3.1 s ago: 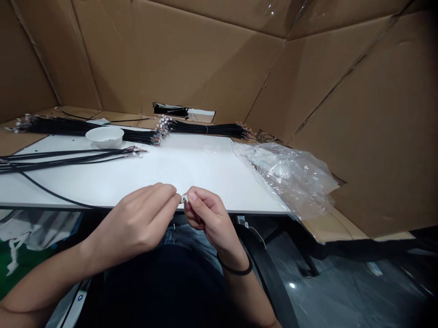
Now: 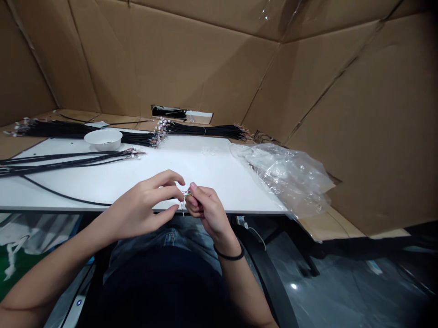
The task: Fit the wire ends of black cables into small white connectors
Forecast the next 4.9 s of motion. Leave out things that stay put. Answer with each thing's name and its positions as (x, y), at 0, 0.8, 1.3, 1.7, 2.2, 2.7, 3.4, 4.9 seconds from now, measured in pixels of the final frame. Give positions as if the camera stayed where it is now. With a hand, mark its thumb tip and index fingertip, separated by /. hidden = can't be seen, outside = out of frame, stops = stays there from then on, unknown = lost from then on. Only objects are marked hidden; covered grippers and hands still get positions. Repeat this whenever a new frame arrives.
small white connector: (189, 190) (191, 192) (192, 194) (190, 196) (188, 197) (187, 198) (185, 201) (177, 205)
left hand: (173, 201)/(181, 204) (176, 205)/(181, 208) (178, 216)/(183, 211) (176, 222)/(180, 214) (177, 214)/(175, 217) (175, 210)/(177, 217) (174, 210)/(174, 220) (168, 207)/(168, 216)
right hand: (190, 181)/(197, 205) (194, 183)/(198, 208) (195, 186)/(200, 212) (194, 187)/(198, 214) (191, 189)/(196, 216) (190, 189)/(194, 219) (186, 193)/(194, 220) (175, 195)/(191, 219)

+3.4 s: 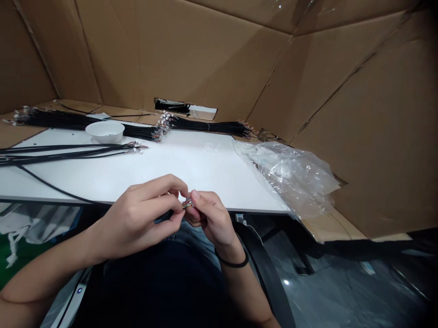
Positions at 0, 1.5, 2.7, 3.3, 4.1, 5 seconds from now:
small white connector: (190, 198) (181, 201) (179, 201) stops
left hand: (178, 206)/(178, 217) (173, 203)/(171, 212) (168, 203)/(168, 212) stops
right hand: (192, 189)/(198, 217) (180, 191)/(194, 216) (178, 187)/(191, 213) stops

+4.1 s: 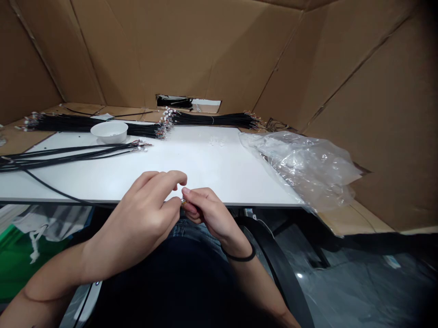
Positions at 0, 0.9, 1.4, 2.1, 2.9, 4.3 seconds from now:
left hand: (177, 200)/(175, 210) (176, 199)/(176, 209) (176, 200)/(176, 210) (175, 201)/(176, 211) (179, 193)/(181, 200) (181, 195)/(184, 205)

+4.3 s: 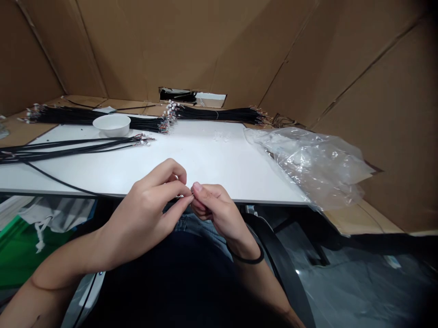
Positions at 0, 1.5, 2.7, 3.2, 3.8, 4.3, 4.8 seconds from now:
black cable with thin wire ends: (81, 190) (75, 187) (79, 192) (85, 193) (72, 196) (68, 196) (75, 197)
small white connector: (192, 192) hidden (205, 186) (209, 185) (208, 194) (204, 198) (202, 200)
left hand: (187, 191)/(189, 200) (187, 187)/(190, 195) (190, 200)/(202, 182) (190, 201)/(209, 205) (190, 206)/(198, 214) (187, 199)/(189, 211) (183, 199)/(185, 211)
right hand: (193, 181)/(206, 209) (194, 180)/(198, 207) (208, 173)/(213, 208) (212, 174)/(221, 206) (206, 190)/(212, 209) (205, 196)/(207, 207) (202, 198)/(202, 211)

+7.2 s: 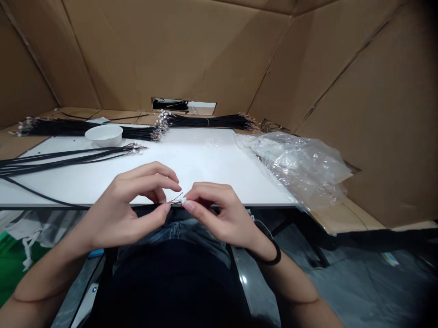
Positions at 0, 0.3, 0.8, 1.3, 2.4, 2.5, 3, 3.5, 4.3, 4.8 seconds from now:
black cable with thin wire ends: (60, 202) (60, 201) (60, 201) (61, 202) (48, 209) (47, 208) (51, 208) stops
small white connector: (183, 201) (183, 202) (186, 201) (185, 204) (183, 194) (183, 194) (186, 188) (185, 191) stops
left hand: (167, 200)/(180, 196) (173, 198)/(175, 208) (174, 198)/(176, 199) (174, 209)/(180, 209) (175, 200)/(170, 196) (174, 198)/(174, 199) (171, 197)/(182, 192) (173, 196)/(183, 197) (177, 199)/(178, 207) (178, 199)/(180, 205)

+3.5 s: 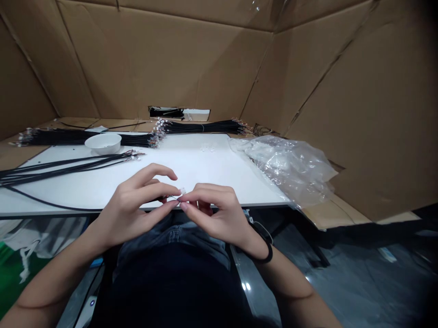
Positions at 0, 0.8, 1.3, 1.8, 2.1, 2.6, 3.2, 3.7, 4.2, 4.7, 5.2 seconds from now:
black cable with thin wire ends: (66, 208) (64, 209) (62, 208) (63, 205) (63, 207) (64, 212) (68, 207) (76, 206) (75, 207) (72, 209) (73, 211)
small white connector: (182, 192) (182, 194) (184, 193) (185, 192) (183, 200) (183, 202) (188, 192) (193, 189) (190, 189) (189, 189) (185, 196)
left hand: (171, 198)/(180, 197) (175, 199)/(176, 207) (175, 200)/(177, 205) (178, 200)/(179, 205) (178, 206)/(177, 214) (179, 207)/(175, 214) (172, 191)/(173, 191) (169, 193)/(172, 196) (174, 185)/(172, 189) (176, 190)/(178, 197) (180, 206)/(180, 215)
right hand: (183, 203)/(178, 208) (187, 205)/(181, 207) (187, 203)/(184, 207) (189, 199)/(192, 202) (179, 199)/(188, 209) (181, 197)/(186, 212) (189, 187)/(188, 203) (193, 183)/(192, 198) (190, 184)/(192, 201) (187, 184)/(189, 200) (185, 188)/(189, 206)

